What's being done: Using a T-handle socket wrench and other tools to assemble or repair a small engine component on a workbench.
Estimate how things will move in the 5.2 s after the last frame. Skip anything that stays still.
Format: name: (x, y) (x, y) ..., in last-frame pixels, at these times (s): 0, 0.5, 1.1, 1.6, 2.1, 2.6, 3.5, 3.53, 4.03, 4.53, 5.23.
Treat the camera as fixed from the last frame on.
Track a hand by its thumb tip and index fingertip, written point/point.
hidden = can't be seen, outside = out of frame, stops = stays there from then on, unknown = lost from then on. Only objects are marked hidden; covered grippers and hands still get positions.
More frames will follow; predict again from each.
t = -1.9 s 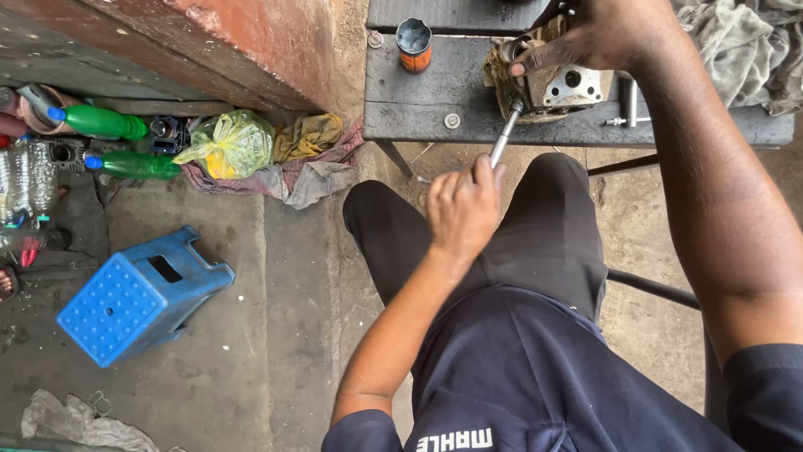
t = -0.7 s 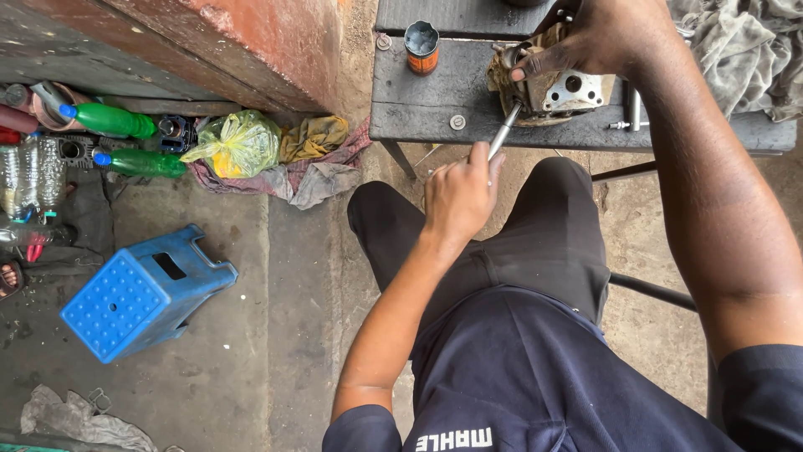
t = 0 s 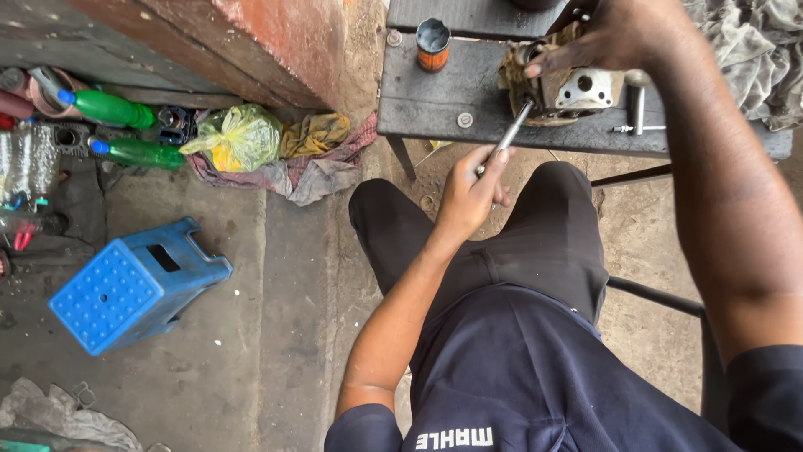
T-handle socket wrench: (504, 141) (507, 136) (514, 131) (510, 133) (497, 162) (504, 168) (509, 168) (507, 169) (508, 138) (503, 157) (503, 153)
tan finned engine cylinder head: (565, 83) (589, 76) stops
steel combination spanner: (558, 21) (504, 78) (450, 54) (441, 70) hidden hidden hidden hidden hidden hidden (673, 12)
left hand: (506, 153)/(517, 156) (512, 148)/(516, 155) (520, 144)/(522, 152) (499, 165)/(495, 127) (462, 162)/(470, 142) (512, 186)/(486, 192) (521, 198)/(506, 200) (521, 195)/(506, 198) (510, 177)/(495, 183) (510, 196)/(499, 203) (513, 196)/(509, 160)
right hand: (537, 68)/(561, 2) (428, 23)/(463, 53) (413, 70)/(436, 74) (412, 92)/(433, 78) (423, 93)/(429, 85) (426, 110)/(442, 105) (435, 117)/(440, 113) (439, 115)/(446, 111) (467, 17)/(491, 22) unknown

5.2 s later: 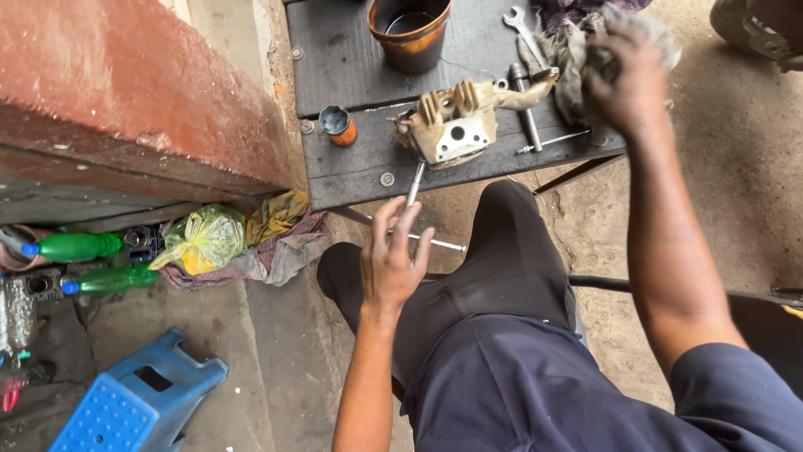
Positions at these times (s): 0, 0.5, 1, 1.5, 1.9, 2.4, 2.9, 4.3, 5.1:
T-handle socket wrench: (412, 198) (409, 211) (415, 207) (407, 209) (409, 209) (412, 217) (413, 217) (410, 221) (408, 224)
tan finned engine cylinder head: (449, 126) (449, 126) (449, 126) (424, 145) (424, 146) (435, 143) (434, 141) (431, 147) (425, 151)
crumpled grey rag: (596, 63) (593, 65) (602, 78) stops
left hand: (433, 232)/(417, 204) (402, 225)/(386, 204) (416, 215)/(416, 202) (412, 222)/(412, 221) (410, 223)/(414, 227) (419, 228)/(405, 223) (428, 258)/(409, 234) (412, 259)/(395, 231) (438, 274)/(425, 277)
right hand: (598, 67)/(590, 52) (602, 44)/(607, 54) (500, 79)/(520, 39) (411, 145)/(417, 110) (408, 146)/(406, 101) (398, 155)/(414, 110) (397, 160)/(426, 119) (405, 176)/(412, 110) (400, 169)/(418, 113)

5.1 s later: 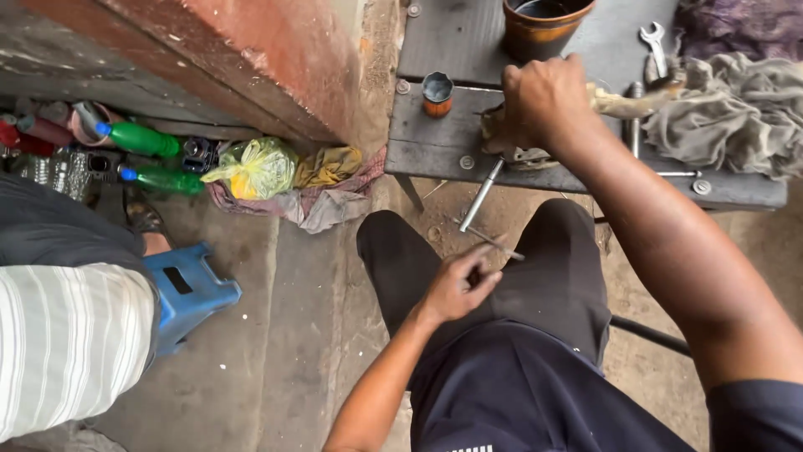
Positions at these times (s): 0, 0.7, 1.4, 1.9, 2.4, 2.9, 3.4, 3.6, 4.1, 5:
left hand: (492, 262)/(478, 261) (476, 249)/(477, 218) (468, 235)/(457, 219) (478, 249)/(476, 218) (471, 243)/(459, 208) (468, 235)/(462, 201) (478, 251)/(472, 211) (454, 233)/(439, 191) (484, 257)/(484, 224) (481, 236)/(474, 226)
right hand: (487, 146)/(524, 92) (491, 150)/(524, 99) (490, 150)/(525, 105) (490, 150)/(526, 107) (489, 148)/(521, 101) (492, 154)/(518, 90) (496, 149)/(522, 109) (492, 146)/(518, 109) (493, 147)/(520, 108) (501, 148)/(530, 108)

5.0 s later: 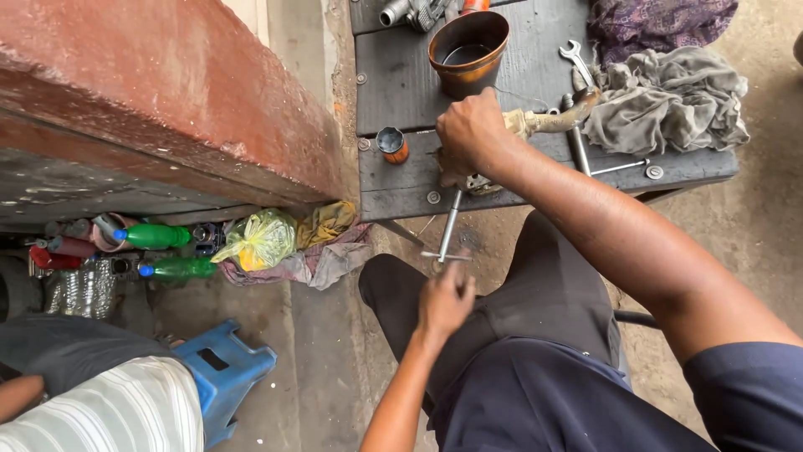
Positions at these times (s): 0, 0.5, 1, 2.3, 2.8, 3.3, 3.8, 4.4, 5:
left hand: (459, 266)/(452, 257) (459, 270)/(455, 268) (462, 276)/(463, 253) (465, 278)/(465, 254) (430, 260)/(422, 242) (454, 277)/(453, 255) (433, 257)/(425, 231) (438, 259)/(434, 244) (447, 263)/(439, 239)
right hand: (453, 185)/(470, 146) (449, 188)/(461, 130) (452, 186)/(468, 151) (446, 181)/(463, 146) (446, 184)/(463, 148) (442, 179)/(461, 142) stops

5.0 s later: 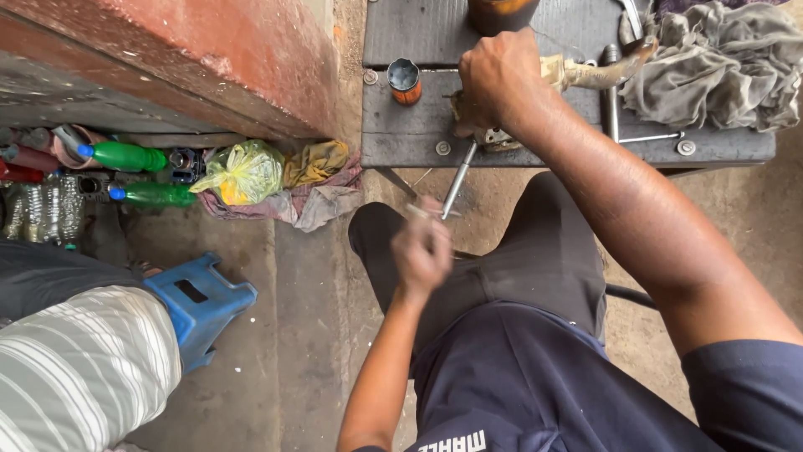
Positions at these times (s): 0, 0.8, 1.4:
T-handle socket wrench: (455, 187) (466, 171) (469, 176)
left hand: (455, 230)/(449, 204) (468, 181)/(469, 178) (467, 188)/(466, 197)
right hand: (463, 140)/(493, 96) (469, 130)/(485, 73) (472, 119)/(500, 63)

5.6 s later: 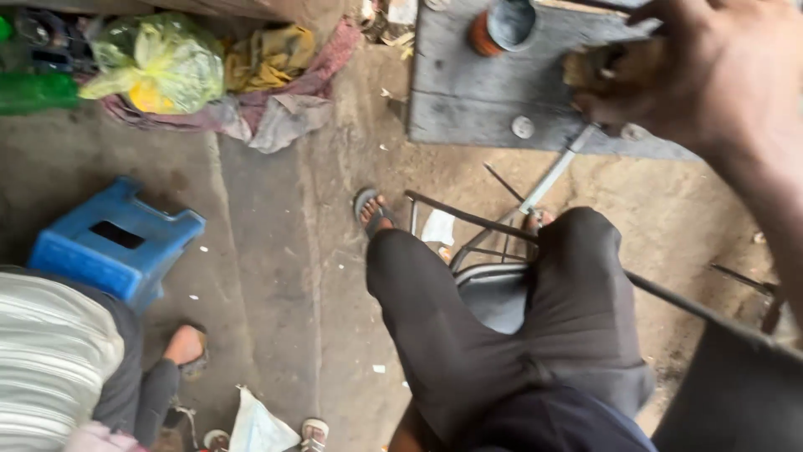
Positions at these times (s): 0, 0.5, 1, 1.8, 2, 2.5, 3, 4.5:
T-handle socket wrench: (543, 183) (543, 183) (543, 183) (531, 255) (527, 260) (503, 259) (506, 272) (497, 252)
tan finned engine cylinder head: (621, 82) (588, 127) (563, 161) (561, 169) (556, 177) (542, 181) (541, 185) (547, 175)

